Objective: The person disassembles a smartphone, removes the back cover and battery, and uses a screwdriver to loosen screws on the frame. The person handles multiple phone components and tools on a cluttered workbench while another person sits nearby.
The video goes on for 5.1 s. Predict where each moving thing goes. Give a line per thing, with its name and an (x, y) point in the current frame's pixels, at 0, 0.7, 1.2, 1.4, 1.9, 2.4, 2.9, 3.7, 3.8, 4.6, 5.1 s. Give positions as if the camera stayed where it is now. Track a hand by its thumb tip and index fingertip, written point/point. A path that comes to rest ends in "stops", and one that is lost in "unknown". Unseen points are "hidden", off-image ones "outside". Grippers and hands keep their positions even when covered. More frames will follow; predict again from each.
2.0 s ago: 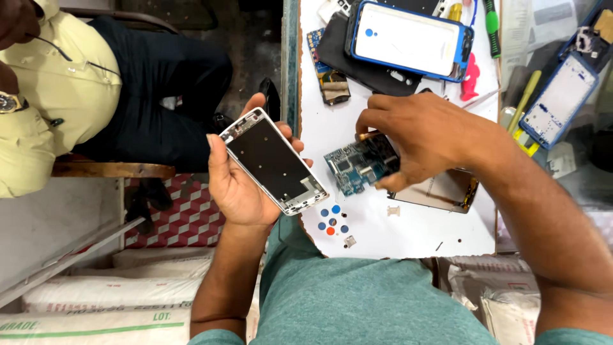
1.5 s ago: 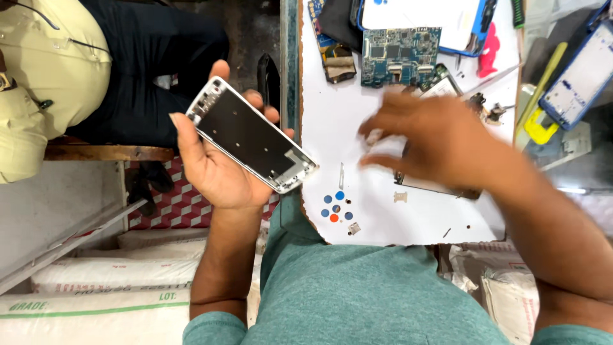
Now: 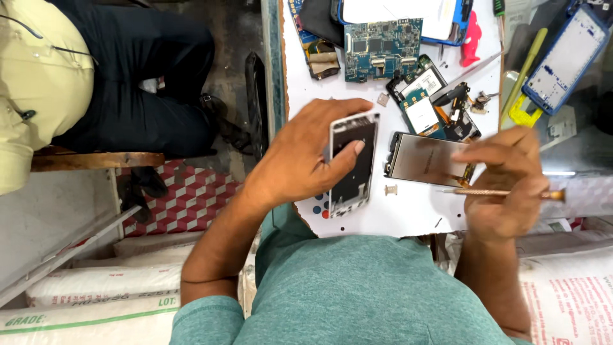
white phone frame with black inner plate: (351, 165) (350, 159) (349, 154) (349, 155) (349, 155) (338, 153) (347, 153) stops
copper precision screwdriver: (503, 193) (410, 195) (420, 203) (419, 203) (400, 180) (379, 165) (414, 201) (414, 205) (415, 206) (405, 199) (391, 182)
left hand: (357, 147)/(359, 105) (361, 170)/(342, 107) (366, 167)/(334, 103) (366, 168)/(333, 105) (366, 170)/(334, 104) (357, 168)/(332, 105) stops
right hand: (531, 177)/(468, 162) (403, 190)/(404, 175) (404, 195)/(410, 189) (405, 192)/(411, 186) (392, 183)/(391, 173) (375, 162)/(375, 150) (397, 188)/(398, 177) (402, 195)/(402, 184) (406, 199)/(407, 190) (394, 188)/(392, 174) (382, 183)/(380, 167)

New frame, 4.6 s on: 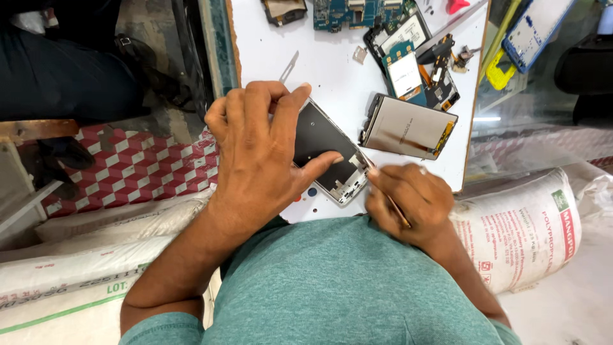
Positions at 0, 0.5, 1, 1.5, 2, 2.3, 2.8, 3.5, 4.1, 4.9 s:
white phone frame with black inner plate: (320, 150) (319, 147) (323, 152) (323, 150) (323, 148) (312, 148) (321, 156) (330, 163) (329, 171) (327, 174)
copper precision screwdriver: (386, 193) (372, 175) (396, 205) (401, 207) (378, 178) (345, 149) (423, 178) (423, 191) (407, 194) (394, 198)
left hand: (339, 166)/(302, 93) (337, 164)/(301, 91) (340, 167)/(306, 94) (339, 165)/(305, 96) (341, 164)/(307, 92) (331, 162)/(308, 95) (336, 167)/(306, 100) (334, 205)/(335, 135) (329, 215)/(339, 148) (320, 214)/(333, 150)
right hand: (373, 179)/(372, 166) (361, 175)/(359, 159) (388, 191)/(388, 183) (390, 198)/(390, 193) (364, 172)/(362, 158) (335, 148)/(332, 134) (397, 160)/(402, 147) (409, 186)/(411, 176) (395, 188)/(398, 181) (390, 184)/(393, 178)

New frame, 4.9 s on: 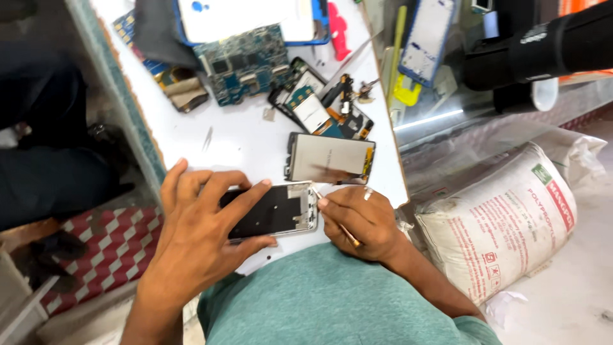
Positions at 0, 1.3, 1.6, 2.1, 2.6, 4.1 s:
white phone frame with black inner plate: (268, 211) (265, 218) (258, 218) (265, 217) (275, 214) (275, 198)
copper precision screwdriver: (336, 219) (351, 212) (349, 225) (332, 229) (343, 229) (343, 215)
left hand: (271, 249)/(267, 189) (264, 248)/(251, 195) (259, 249)/(244, 194) (271, 247)/(253, 194) (288, 237)/(261, 191) (294, 225)/(277, 158)
right hand: (331, 207)/(329, 202) (333, 214)/(334, 204) (332, 214)/(340, 209) (323, 225)/(340, 220) (331, 221)/(346, 219) (323, 204)/(329, 197)

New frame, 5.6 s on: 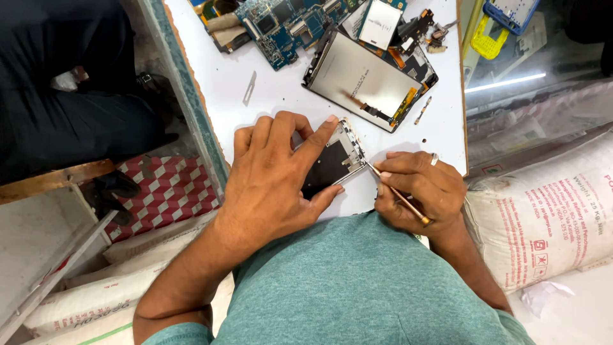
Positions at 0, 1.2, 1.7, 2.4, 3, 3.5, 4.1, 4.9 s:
copper precision screwdriver: (397, 193) (389, 185) (396, 194) (396, 191) (395, 188) (402, 185) (398, 165) (424, 179)
right hand: (377, 181)/(387, 176) (372, 178)/(377, 175) (375, 173)/(381, 172) (374, 173)/(381, 172) (375, 175)/(380, 171) (378, 175)/(385, 166) (372, 157)/(381, 152) (398, 164)/(407, 159)

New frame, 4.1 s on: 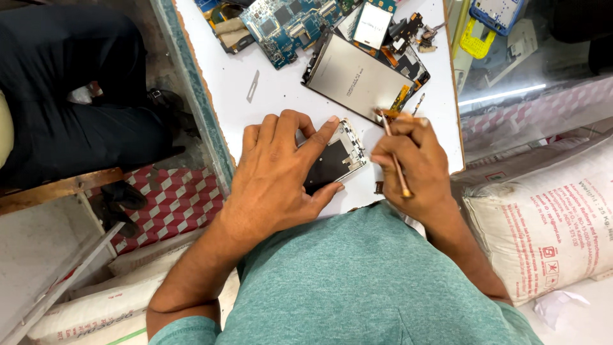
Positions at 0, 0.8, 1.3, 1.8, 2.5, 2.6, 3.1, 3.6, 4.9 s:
white phone frame with black inner plate: (325, 161) (325, 162) (326, 163) (320, 153) (322, 173) (322, 172) (324, 168) (327, 170) (334, 169)
copper precision screwdriver: (395, 155) (420, 167) (446, 161) (451, 128) (297, 70) (281, 60) stops
silver metal tweezers: hidden hidden outside outside outside outside (410, 4) outside (419, 205)
left hand: (337, 191)/(336, 120) (337, 191)/(333, 121) (338, 196)/(330, 127) (331, 183)/(321, 122) (325, 206)/(333, 143) (326, 206)/(331, 144) (329, 204)/(331, 141) (332, 204)/(334, 142) (351, 199)/(341, 123)
right hand: (370, 150)/(378, 145) (395, 155)/(403, 150) (419, 146)/(429, 139) (449, 124)/(447, 98) (326, 78)/(338, 62) (337, 58)/(343, 39) (428, 4)/outside outside (393, 186)/(393, 182)

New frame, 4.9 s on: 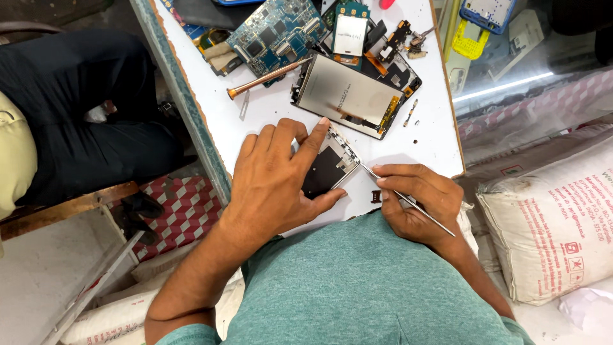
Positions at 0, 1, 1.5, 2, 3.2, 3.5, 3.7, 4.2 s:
silver metal tweezers: (407, 199) (393, 196) (415, 182) (408, 184) (376, 170) (395, 181) (394, 185) (397, 187)
left hand: (340, 195)/(325, 121) (336, 187)/(322, 115) (339, 183)/(315, 113) (338, 185)/(314, 118) (335, 191)/(321, 118) (336, 186)/(320, 118) stops
right hand: (381, 181)/(380, 177) (365, 174)/(368, 173) (379, 165)/(393, 157) (379, 173)/(399, 171) (354, 154)/(366, 154) (359, 159)/(374, 159) (363, 162)/(379, 162) (368, 163)/(382, 166)

